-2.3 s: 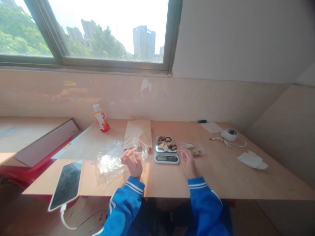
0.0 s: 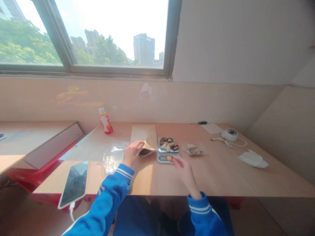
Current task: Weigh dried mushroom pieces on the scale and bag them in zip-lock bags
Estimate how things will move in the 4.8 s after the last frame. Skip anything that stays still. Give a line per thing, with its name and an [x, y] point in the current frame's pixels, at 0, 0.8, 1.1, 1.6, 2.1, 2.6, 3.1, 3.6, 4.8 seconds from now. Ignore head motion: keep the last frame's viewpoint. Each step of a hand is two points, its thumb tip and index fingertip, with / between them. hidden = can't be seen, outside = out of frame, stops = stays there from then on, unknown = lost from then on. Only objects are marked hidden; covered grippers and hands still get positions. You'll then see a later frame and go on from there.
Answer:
clear zip-lock bag with red seal: [115, 153] [115, 153] [115, 153] [115, 153] [115, 153] [115, 153] [120, 151] [121, 150] [155, 143]
dried mushroom slice: [170, 158] [185, 168] [185, 168] [185, 167] [172, 146] [174, 147] [174, 147] [174, 147] hidden
dark curved dried mushroom slice: hidden [176, 148] [190, 152] [195, 162] stops
left hand: [142, 146]/[144, 144] [144, 151]/[143, 147] [143, 151]/[143, 147] [133, 150]/[136, 148] [132, 151]/[135, 149] [132, 150]/[134, 149] [126, 151]/[124, 146] [123, 149]/[121, 147] [146, 150]/[148, 146]
right hand: [173, 159]/[170, 158] [177, 147]/[176, 145] [192, 156]/[193, 155] [183, 170]/[181, 163] [175, 146]/[173, 145] [193, 168]/[189, 165] [192, 170]/[187, 167] [192, 169]/[188, 167] [164, 146]/[165, 148]

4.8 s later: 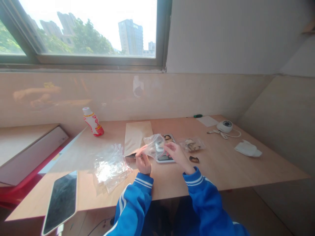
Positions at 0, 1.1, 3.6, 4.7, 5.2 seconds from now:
clear zip-lock bag with red seal: [153, 146] [149, 146] [147, 147] [148, 147] [154, 153]
pile of dried mushroom pieces: [167, 140] [166, 142] [153, 143] [150, 147] [154, 151]
right hand: [163, 146]/[164, 148] [173, 142]/[172, 138] [159, 139]/[160, 135] [150, 148]/[148, 131] [156, 142]/[151, 135]

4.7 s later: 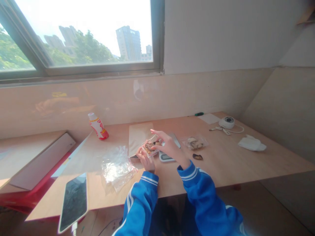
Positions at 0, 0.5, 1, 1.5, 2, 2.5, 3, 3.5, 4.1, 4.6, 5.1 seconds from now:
clear zip-lock bag with red seal: [151, 147] [157, 152] [163, 157] [172, 159] [170, 159] [171, 158] [171, 158] [172, 159] stops
pile of dried mushroom pieces: [153, 146] [157, 150] [161, 154] [173, 161] [172, 160] [173, 161] [173, 161] [174, 160] [176, 162] stops
right hand: [153, 147]/[150, 131] [157, 141]/[153, 135] [174, 149]/[167, 148] [185, 152]/[179, 151] [185, 151]/[179, 154] [184, 149]/[181, 150] [185, 150]/[181, 151] [186, 151]/[182, 151] [189, 151]/[186, 152] [185, 152]/[183, 153] [188, 154]/[187, 154]

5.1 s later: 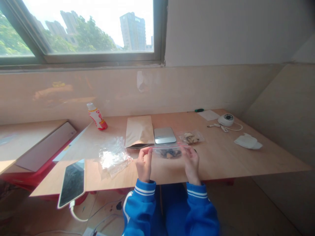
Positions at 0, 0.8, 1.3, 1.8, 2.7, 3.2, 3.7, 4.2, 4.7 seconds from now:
clear zip-lock bag with red seal: [166, 152] [164, 155] [166, 155] [165, 156] [165, 158] [163, 158] [163, 158] [162, 158] [168, 160]
pile of dried mushroom pieces: [169, 153] [167, 157] [169, 158] [166, 157] [166, 160] [165, 161] [164, 160] [164, 160] [172, 163]
left hand: [151, 150]/[150, 149] [150, 152]/[150, 152] [153, 151]/[154, 150] [155, 152]/[154, 151] [158, 154]/[158, 153] [159, 156]/[159, 154] [159, 155]/[159, 153] [160, 154]/[160, 155] [149, 150]/[157, 157]
right hand: [181, 148]/[180, 147] [175, 150]/[172, 149] [178, 149]/[175, 149] [172, 151]/[170, 149] [169, 153]/[167, 154] [166, 156]/[164, 154] [164, 154]/[164, 153] [162, 154]/[162, 155] [178, 149]/[174, 151]

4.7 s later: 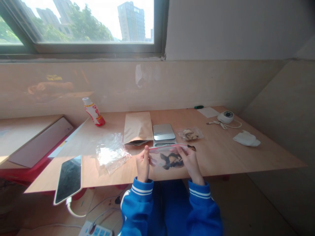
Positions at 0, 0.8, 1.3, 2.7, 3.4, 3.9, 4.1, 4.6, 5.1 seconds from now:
clear zip-lock bag with red seal: [167, 157] [191, 136] stops
pile of dried mushroom pieces: [171, 160] [193, 138] [195, 136] stops
dark curved dried mushroom slice: [192, 148] [192, 148] [191, 151] [161, 131] stops
left hand: [147, 146]/[155, 153] [141, 146]/[148, 150] [137, 148]/[137, 141] [137, 137]/[136, 132] [133, 136]/[133, 132] [133, 139]/[133, 136] stops
right hand: [178, 146]/[173, 148] [194, 134]/[199, 129] [191, 143]/[190, 140] unknown

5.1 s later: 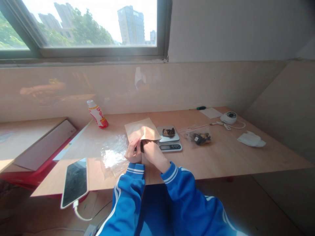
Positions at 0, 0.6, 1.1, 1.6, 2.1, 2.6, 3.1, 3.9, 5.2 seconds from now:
handful of brown dried mushroom slices: hidden hidden [145, 145] [146, 146] [167, 135] [167, 134] [166, 139] [164, 138] [164, 139]
right hand: [145, 147]/[140, 144] [147, 141]/[139, 134] [149, 145]/[146, 146] [148, 148]/[143, 146] [170, 139]/[169, 133] [169, 135]/[168, 128] [170, 136]/[170, 136] [162, 137]/[161, 137] [161, 141]/[160, 139]

